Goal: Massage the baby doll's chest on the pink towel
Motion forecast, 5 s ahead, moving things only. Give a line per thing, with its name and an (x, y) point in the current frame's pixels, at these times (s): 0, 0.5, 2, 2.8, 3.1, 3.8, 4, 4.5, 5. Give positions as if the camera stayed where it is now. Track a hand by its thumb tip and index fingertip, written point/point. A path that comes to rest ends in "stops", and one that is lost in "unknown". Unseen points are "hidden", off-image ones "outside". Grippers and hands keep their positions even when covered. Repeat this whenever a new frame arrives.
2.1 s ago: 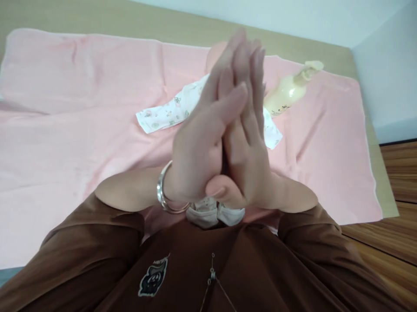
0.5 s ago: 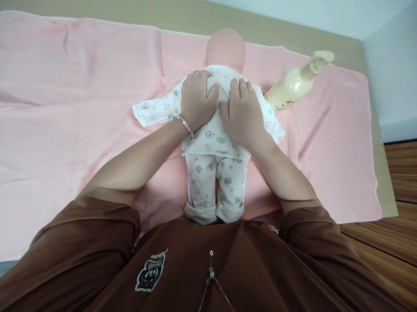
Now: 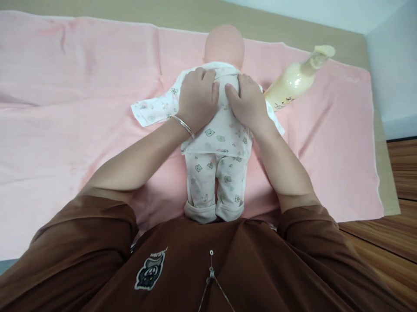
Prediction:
left hand: (216, 85)/(222, 80) (216, 84)/(215, 82) (217, 81)/(216, 88) (217, 82)/(213, 88) (223, 93)/(226, 97) (225, 93)/(228, 97) (217, 85)/(216, 92) (217, 84)/(214, 81) (218, 84)/(216, 82)
right hand: (229, 84)/(229, 80) (228, 96)/(230, 98) (225, 99)/(224, 92) (223, 94)/(220, 94) (230, 79)/(231, 89) (231, 81)/(232, 88) (225, 93)/(224, 91) (226, 85)/(233, 87) (226, 85)/(234, 88)

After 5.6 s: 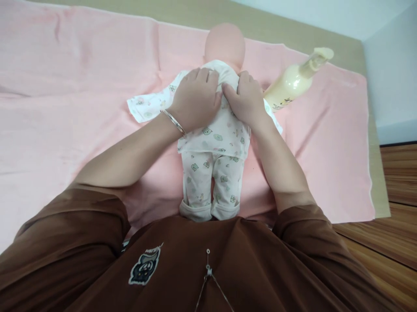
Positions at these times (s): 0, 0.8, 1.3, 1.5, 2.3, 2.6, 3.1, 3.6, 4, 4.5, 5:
left hand: (218, 92)/(219, 86) (221, 95)/(231, 88) (219, 86)/(221, 87) (216, 89)/(215, 98) (213, 84)/(214, 89) (215, 83)/(212, 81) (215, 83)/(213, 79) (218, 81)/(217, 77) (218, 87)/(216, 77) (215, 84)/(218, 79) (220, 88)/(224, 92)
right hand: (227, 83)/(235, 85) (233, 78)/(230, 90) (228, 85)/(228, 92) (228, 80)/(232, 88) (224, 91)/(226, 85) (227, 88)/(225, 91) (226, 81)/(232, 86) (225, 85)/(230, 86) (227, 88)/(227, 82) (224, 96)/(228, 82) (227, 79)/(232, 87)

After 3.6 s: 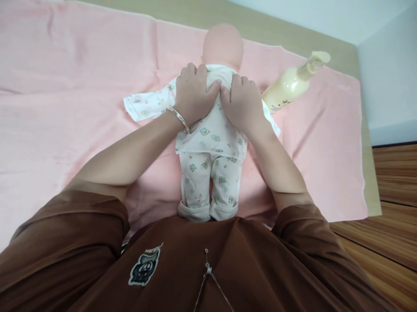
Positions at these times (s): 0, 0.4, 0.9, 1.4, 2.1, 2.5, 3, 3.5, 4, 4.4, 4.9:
left hand: (217, 82)/(216, 77) (217, 87)/(214, 78) (214, 85)/(217, 80) (219, 89)/(223, 93) (217, 86)/(214, 86) (219, 83)/(212, 93) (225, 96)/(213, 99) unknown
right hand: (224, 86)/(229, 87) (226, 89)/(226, 82) (223, 97)/(227, 83) (226, 80)/(231, 87) (227, 83)/(228, 98) (224, 95)/(224, 93) (227, 83)/(228, 93) (223, 86)/(224, 87) (218, 95)/(219, 86) (221, 81)/(229, 87) (221, 83)/(231, 86)

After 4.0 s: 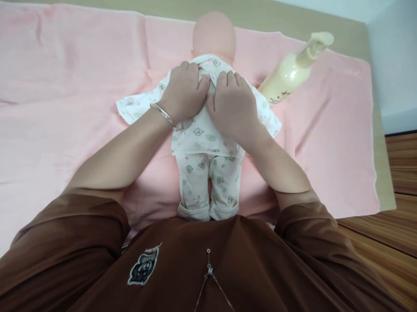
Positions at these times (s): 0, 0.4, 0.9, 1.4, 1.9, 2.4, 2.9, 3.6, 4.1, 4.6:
baby doll in white patterned pajamas: (209, 120) (210, 119) (210, 121) (210, 121) (207, 122) (208, 122) (208, 121) (210, 126) (216, 130) (221, 130)
left hand: (204, 78)/(201, 87) (213, 75)/(200, 77) (198, 77)/(201, 72) (200, 79)/(202, 71) (197, 80)/(203, 70) (193, 84)/(198, 72) (197, 88)/(196, 72) (199, 86)/(199, 71) (244, 66)/(252, 63) outside/(326, 33)
right hand: (210, 91)/(212, 80) (213, 75)/(223, 81) (214, 78)/(225, 80) (214, 86)/(213, 75) (210, 91)/(202, 64) (211, 100)/(203, 72) (209, 104)/(199, 64) (212, 102)/(202, 67) (337, 7)/outside unknown

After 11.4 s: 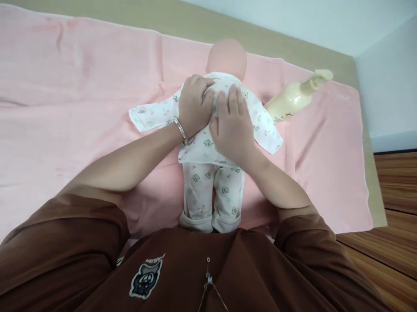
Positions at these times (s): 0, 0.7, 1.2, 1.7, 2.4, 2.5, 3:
left hand: (210, 88)/(216, 86) (209, 87)/(215, 87) (214, 87)/(216, 90) (217, 107)/(223, 87) (225, 104)/(229, 92) (218, 91)/(217, 95) (226, 109)/(231, 95)
right hand: (215, 118)/(221, 91) (215, 116)/(217, 88) (222, 108)/(208, 97) (229, 101)/(230, 82) (230, 100)/(238, 91) (223, 113)/(232, 90) (234, 95)/(233, 90)

